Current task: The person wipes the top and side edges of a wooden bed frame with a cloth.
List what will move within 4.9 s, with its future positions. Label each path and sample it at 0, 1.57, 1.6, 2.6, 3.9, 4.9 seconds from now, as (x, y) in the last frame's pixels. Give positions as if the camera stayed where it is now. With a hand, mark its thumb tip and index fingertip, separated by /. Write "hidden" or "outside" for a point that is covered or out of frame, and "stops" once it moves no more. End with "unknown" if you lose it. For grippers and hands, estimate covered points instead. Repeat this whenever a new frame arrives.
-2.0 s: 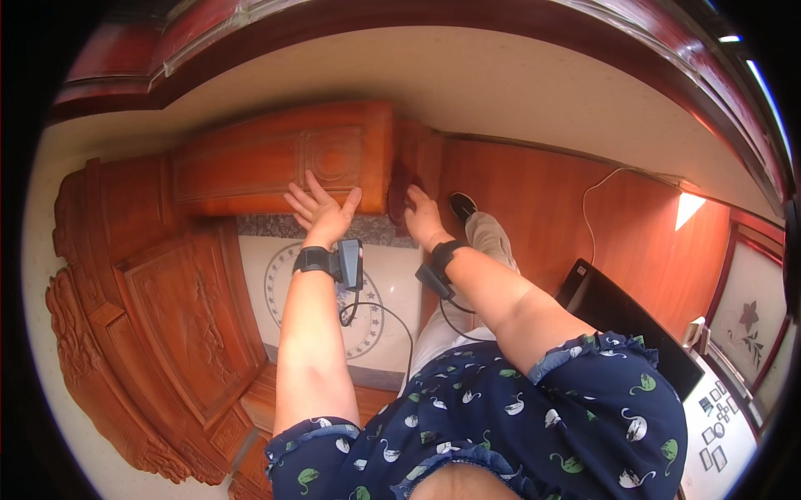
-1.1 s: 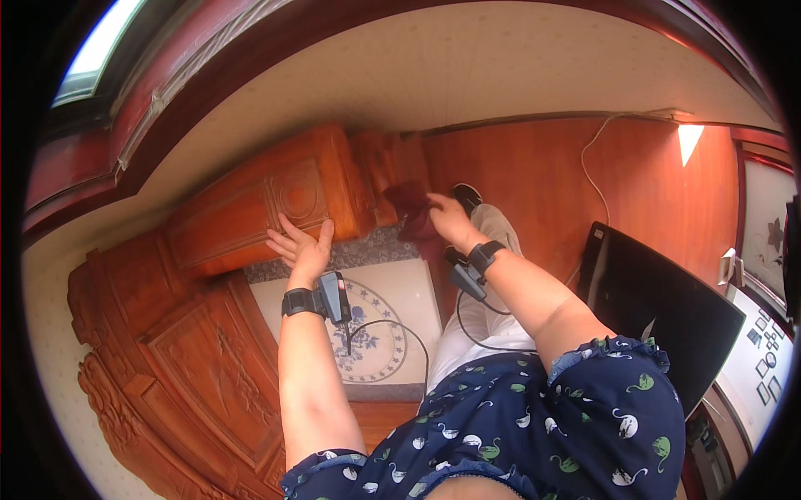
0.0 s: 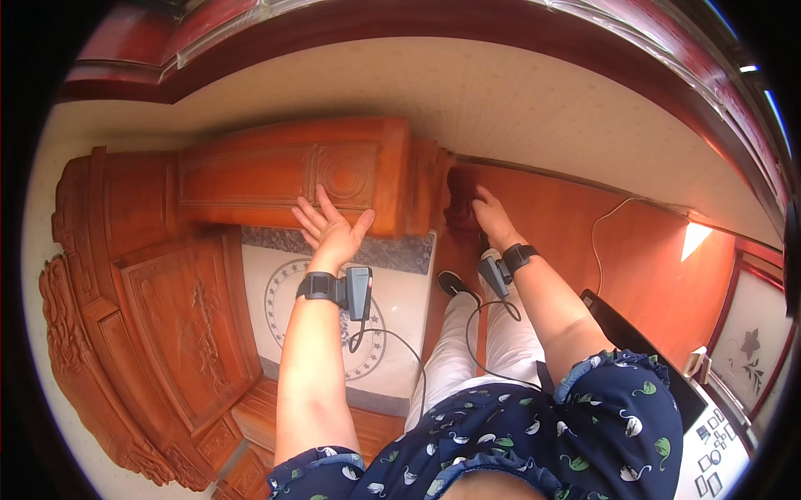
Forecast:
dark red cloth: (462, 197) (351, 164) (342, 164) (308, 162) (299, 229) (398, 218)
left hand: (374, 213)/(315, 188) (367, 350)/(350, 342) (369, 357)/(352, 350) (329, 327)/(322, 317) (320, 223)/(294, 240) (411, 232)/(393, 214)
right hand: (474, 205)/(472, 189) (371, 191)/(339, 154) (361, 186)/(329, 151) (315, 193)/(293, 160) (278, 188)/(256, 140) unknown

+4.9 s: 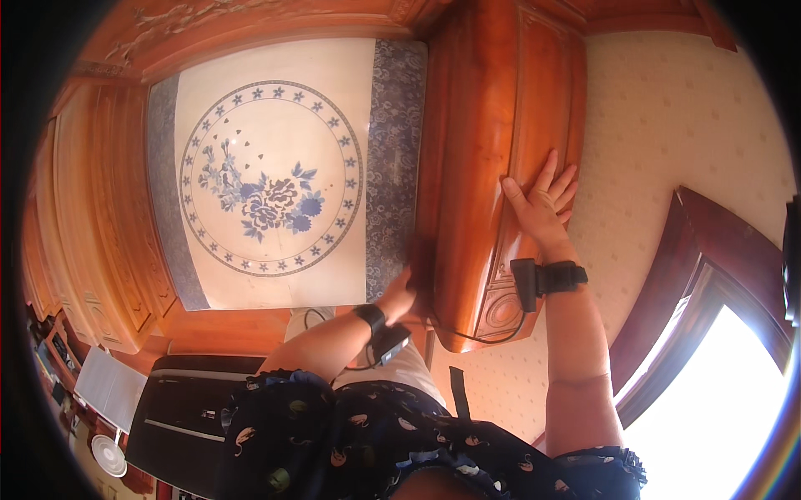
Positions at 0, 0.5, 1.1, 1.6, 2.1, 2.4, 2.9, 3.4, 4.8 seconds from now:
dark red cloth: (422, 272) (434, 147) (436, 175) (435, 40) (468, 5) (510, 13) (549, 32) (474, 33) (195, 30)
left hand: (412, 291)/(422, 263) (428, 169)/(425, 140) (423, 201)/(427, 179) (422, 57)/(423, 34) (473, 35)/(472, 2) (529, 47)/(536, 32) (554, 42)/(556, 40) (446, 23)/(465, 15) (89, 232)/(111, 136)

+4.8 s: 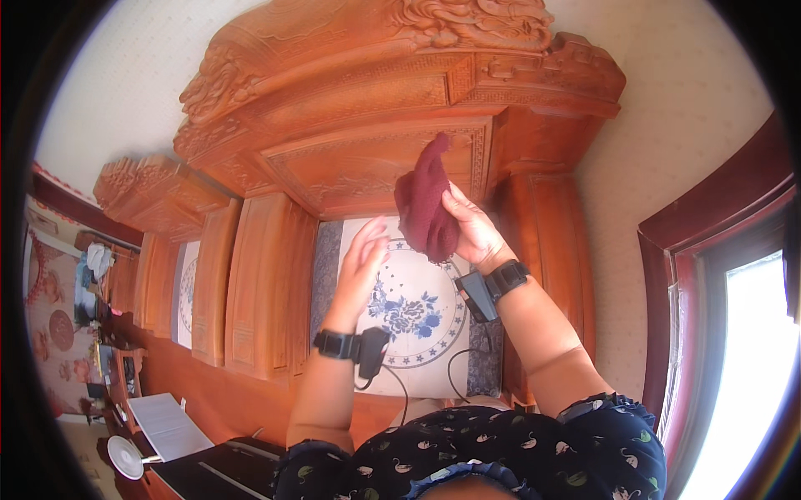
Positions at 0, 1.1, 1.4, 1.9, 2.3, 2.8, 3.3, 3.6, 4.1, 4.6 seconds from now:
dark red cloth: (425, 203) (371, 246) (355, 251) (361, 275) (429, 63) outside outside outside outside outside
left hand: (376, 239)/(381, 221) (297, 229)/(326, 217) (317, 245)/(351, 235) (370, 261)/(374, 264) (257, 128)/(241, 105) (257, 74)/(213, 47) (252, 78)/(211, 51) (256, 76)/(215, 49) (253, 80)/(211, 51) (247, 81)/(207, 54)
right hand: (449, 189)/(428, 177) (431, 226)/(406, 222) (370, 229)/(353, 218) (360, 268)/(360, 255) (431, 59)/(464, 53) outside outside outside outside outside

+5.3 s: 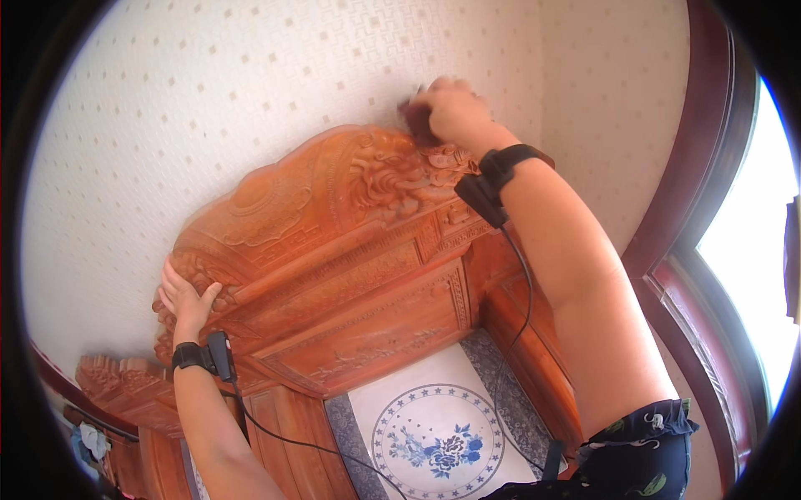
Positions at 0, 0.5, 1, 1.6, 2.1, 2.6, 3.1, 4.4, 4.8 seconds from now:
dark red cloth: (421, 119) (467, 81) (451, 123) (468, 95) (506, 149) (475, 125) (520, 157) (227, 255) (331, 130)
right hand: (442, 111)/(421, 104) (483, 79)/(463, 65) (463, 135)/(450, 129) (481, 92)/(472, 67) (520, 134)/(507, 119) (481, 117)/(474, 113) (536, 139)/(527, 125) (256, 275)/(242, 270) (335, 157)/(337, 119)

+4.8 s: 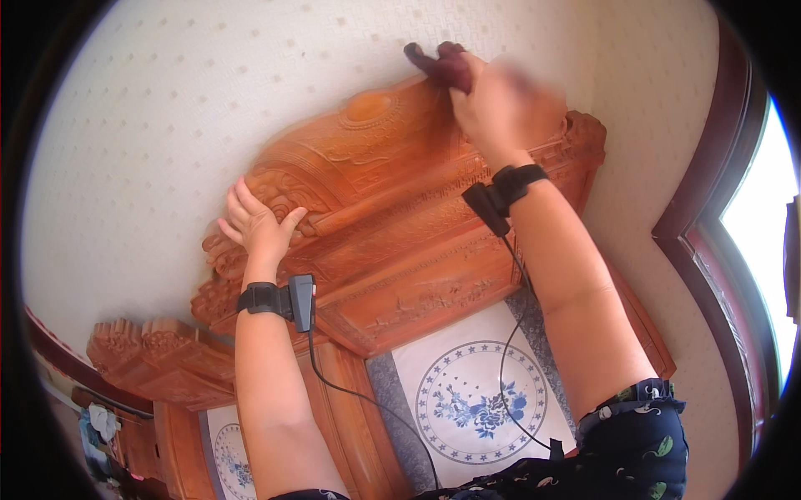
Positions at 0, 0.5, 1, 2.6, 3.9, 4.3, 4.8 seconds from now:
dark red cloth: (447, 69) (292, 147) (355, 98) (189, 232) (218, 200) (224, 228) (245, 174)
right hand: (448, 94)/(454, 61) (319, 152)/(297, 132) (341, 107)/(342, 97) (398, 82)/(406, 74) (389, 93)/(396, 85) stops

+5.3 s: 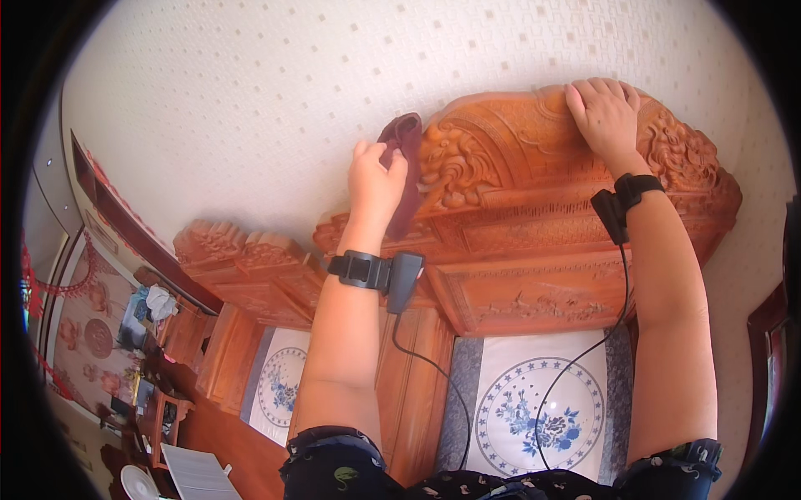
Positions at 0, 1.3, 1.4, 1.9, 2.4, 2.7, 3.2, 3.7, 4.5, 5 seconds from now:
dark red cloth: (403, 162) (456, 115) (462, 138) (336, 154) (358, 176) (382, 162) (387, 134) (400, 144) (378, 138) (386, 141)
left hand: (395, 153)/(387, 150) (451, 127)/(443, 109) (458, 163)/(456, 145) (323, 144)/(319, 135) (377, 165)/(378, 167) (372, 180)/(375, 169) (364, 130)/(361, 116) (387, 149)/(398, 130) (358, 129)/(363, 108) (375, 133)/(383, 115)
right hand: (574, 90)/(580, 89) (574, 93)/(578, 90) (578, 91)/(582, 87) (521, 82)/(536, 100) (522, 86)/(537, 103) (508, 78)/(517, 78) outside unknown

